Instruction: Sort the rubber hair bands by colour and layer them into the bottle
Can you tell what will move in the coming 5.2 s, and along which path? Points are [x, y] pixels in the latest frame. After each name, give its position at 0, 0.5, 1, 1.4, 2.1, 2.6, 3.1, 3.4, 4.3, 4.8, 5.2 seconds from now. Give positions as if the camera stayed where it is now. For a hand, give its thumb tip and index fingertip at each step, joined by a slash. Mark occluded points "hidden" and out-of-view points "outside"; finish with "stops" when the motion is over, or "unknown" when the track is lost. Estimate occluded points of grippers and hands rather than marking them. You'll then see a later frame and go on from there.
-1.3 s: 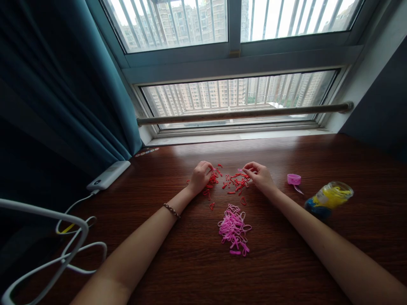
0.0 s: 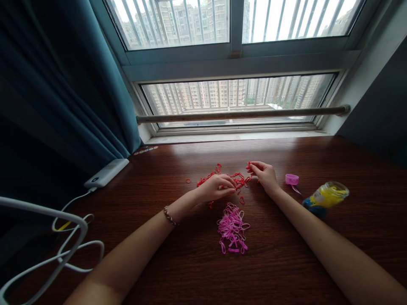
pile of red hair bands: [231, 178] [226, 179] [222, 181] [222, 181] [228, 179] [225, 182] [225, 181] stops
left hand: [236, 192]/[239, 194] [213, 168]/[216, 162] [195, 188]/[192, 180] [201, 183]/[200, 181] [216, 197]/[214, 192] [216, 182]/[217, 181] [216, 187]/[213, 194] [206, 173]/[204, 175] [213, 175]/[214, 175] [209, 174]/[211, 170] [224, 183]/[221, 195]
right hand: [251, 165]/[248, 164] [245, 171]/[244, 167] [243, 172]/[237, 186] [247, 168]/[239, 177] [228, 204]/[225, 202] [233, 180]/[230, 177] [241, 168]/[239, 174] [243, 166]/[238, 172] [250, 166]/[246, 170] [238, 174]/[235, 174] [237, 174]/[232, 181]

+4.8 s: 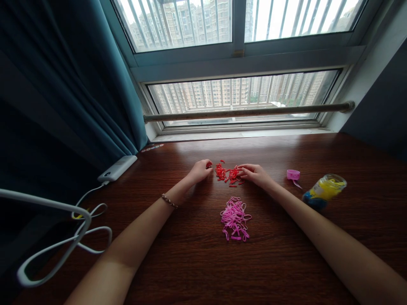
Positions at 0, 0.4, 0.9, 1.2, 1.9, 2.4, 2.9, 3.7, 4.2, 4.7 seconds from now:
pile of pink hair bands: [235, 219] [235, 219] [235, 219] [236, 221] [239, 223] [239, 221] [240, 223] [243, 228] stops
left hand: [213, 169]/[214, 166] [227, 177]/[224, 188] [228, 179]/[227, 180] [229, 224]/[232, 206] [235, 219]/[237, 215] [232, 215]/[234, 211] [233, 219]/[234, 216] [241, 224]/[239, 217] [238, 222]/[237, 218] [239, 225]/[239, 217]
right hand: [241, 169]/[237, 169] [239, 168]/[235, 175] [238, 169]/[236, 175] [242, 212]/[239, 207] [244, 217]/[242, 217] [248, 213]/[245, 211] [248, 217]/[242, 211] [245, 229]/[236, 226] [244, 225]/[239, 221] [248, 222]/[245, 218]

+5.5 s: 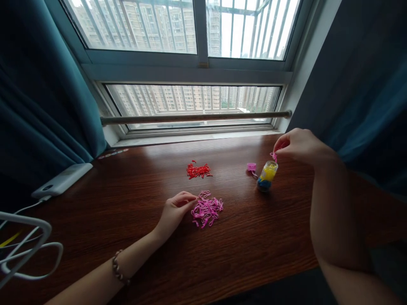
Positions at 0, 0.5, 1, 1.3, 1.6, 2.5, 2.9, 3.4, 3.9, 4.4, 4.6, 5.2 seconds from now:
clear plastic bottle: [267, 176] [267, 176] [267, 176] [267, 176] [267, 176] [265, 177] [263, 180] [253, 187] stops
small bunch of pink hair bands: [274, 157] [271, 164] [271, 165] [271, 164] [271, 166] hidden hidden hidden hidden hidden hidden hidden
left hand: [197, 202]/[198, 202] [198, 202]/[199, 201] [198, 202]/[199, 202] [198, 203]/[199, 203] [198, 202]/[199, 203] [198, 202]/[199, 201] [198, 202]/[199, 202] [198, 203]/[200, 200] [199, 204]/[200, 201] [200, 202]/[200, 200] [203, 198]/[206, 197] [205, 207]/[207, 205]
right hand: [277, 155]/[275, 155] [272, 164]/[270, 163] [273, 163]/[271, 162] [274, 162]/[271, 161] [276, 158]/[274, 159] [273, 173]/[266, 155] [268, 179]/[255, 164] [257, 187]/[238, 171] [262, 187]/[247, 174] [261, 182]/[252, 176] [236, 205]/[225, 202] [214, 207]/[209, 206]

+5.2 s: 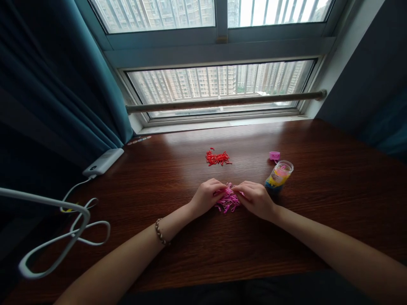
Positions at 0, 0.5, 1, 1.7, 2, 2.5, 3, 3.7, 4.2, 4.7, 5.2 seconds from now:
small bunch of pink hair bands: hidden hidden [232, 188] [229, 188] [230, 188] [231, 188] [227, 191] [231, 190] [229, 190] [263, 160] [282, 163]
left hand: [227, 193]/[229, 191] [230, 189]/[228, 188] [231, 191]/[233, 184] [229, 189]/[228, 186] [228, 191]/[227, 187] [228, 189]/[228, 185] [230, 192]/[230, 192] [232, 194]/[234, 190] [229, 195]/[231, 192] [266, 159]/[266, 159] [286, 165]/[291, 170]
right hand: [237, 194]/[231, 193] [230, 197]/[226, 186] [237, 186]/[234, 188] [234, 189]/[232, 187] [234, 189]/[232, 187] [235, 188]/[233, 185] [233, 195]/[227, 194] stops

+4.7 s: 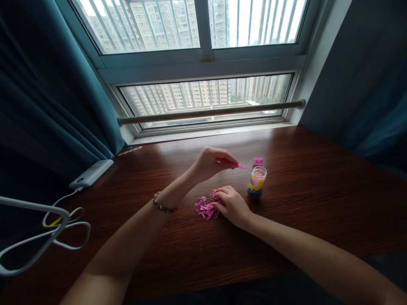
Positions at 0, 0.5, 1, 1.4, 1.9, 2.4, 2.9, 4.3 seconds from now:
small bunch of pink hair bands: [240, 167] [259, 169] [261, 167] [260, 173] [260, 173] [260, 173] hidden hidden
small bunch of pink hair bands: hidden hidden hidden hidden [217, 200] [217, 192] [258, 170] [255, 174]
left hand: [238, 166]/[239, 166] [259, 170]/[263, 175] [262, 167]/[270, 164] [224, 183]/[226, 184] [214, 191]/[216, 192] [213, 184]/[219, 187] [212, 186]/[216, 190] [213, 187]/[217, 192]
right hand: [213, 204]/[212, 199] [214, 202]/[214, 201] [215, 201]/[214, 201] [221, 197]/[219, 194] [219, 201]/[218, 203] [221, 192]/[218, 192] [266, 165]/[261, 167] [272, 169]/[262, 171]

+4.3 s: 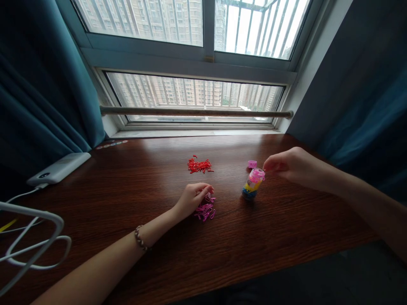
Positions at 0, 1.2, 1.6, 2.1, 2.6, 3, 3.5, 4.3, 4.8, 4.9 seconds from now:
small bunch of pink hair bands: hidden hidden hidden hidden hidden hidden hidden [214, 194] [251, 172] [251, 173]
left hand: [211, 187]/[214, 193] [211, 188]/[213, 193] [210, 186]/[213, 192] [210, 188]/[213, 189] [202, 189]/[202, 188] [200, 221]/[196, 203] [203, 211]/[200, 213] [206, 190]/[206, 189] [210, 191]/[209, 191] [210, 192]/[209, 191]
right hand: [273, 172]/[263, 172] [257, 189]/[242, 165] [263, 181]/[248, 160] [224, 188]/[222, 185] [209, 195]/[205, 195] [210, 199]/[202, 197] [208, 212]/[205, 210] [215, 191]/[213, 192] [253, 167]/[251, 166] [253, 167]/[250, 167]

